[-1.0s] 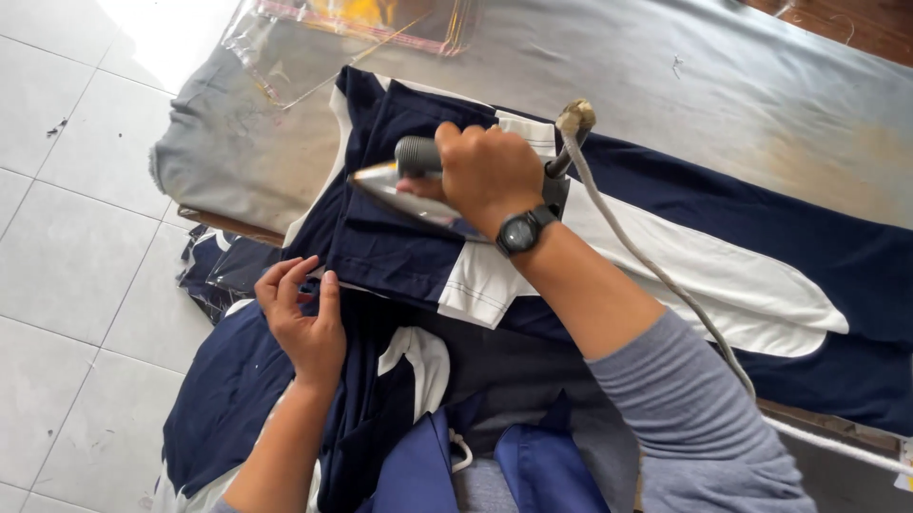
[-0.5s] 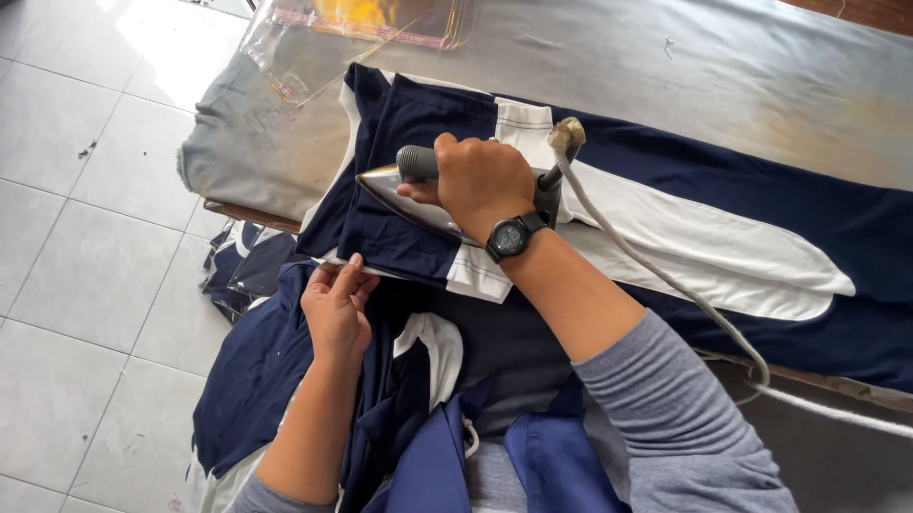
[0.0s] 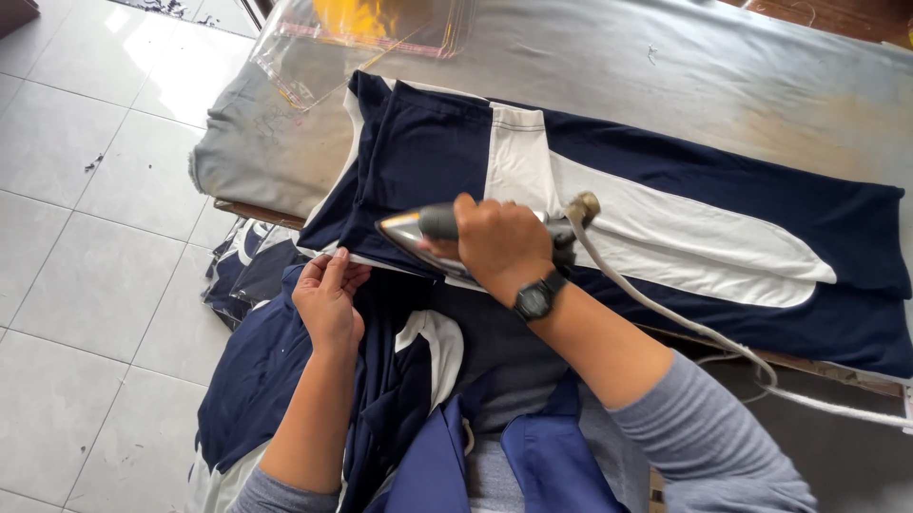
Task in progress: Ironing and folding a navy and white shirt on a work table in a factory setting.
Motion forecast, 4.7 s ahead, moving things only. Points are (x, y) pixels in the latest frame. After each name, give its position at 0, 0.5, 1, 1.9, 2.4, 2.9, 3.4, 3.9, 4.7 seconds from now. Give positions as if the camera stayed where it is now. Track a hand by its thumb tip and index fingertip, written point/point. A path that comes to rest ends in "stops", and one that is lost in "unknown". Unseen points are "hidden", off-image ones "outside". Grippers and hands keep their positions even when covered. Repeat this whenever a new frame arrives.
grey clothes iron: (464, 242) (467, 155) (551, 154) outside outside stops
navy and white shirt: (606, 221) (613, 217) (600, 227) (649, 214) (649, 214) (641, 216) (568, 204) stops
left hand: (343, 249)/(339, 257) (366, 220)/(351, 209) (358, 198)/(357, 206) (599, 241)/(623, 214) (641, 273)/(658, 231) stops
right hand: (440, 231)/(471, 224) (434, 168)/(474, 129) (499, 147)/(558, 128) (874, 191)/outside outside (901, 242)/outside (708, 234)/(733, 198) (751, 166)/(758, 124) (727, 256)/(764, 220)

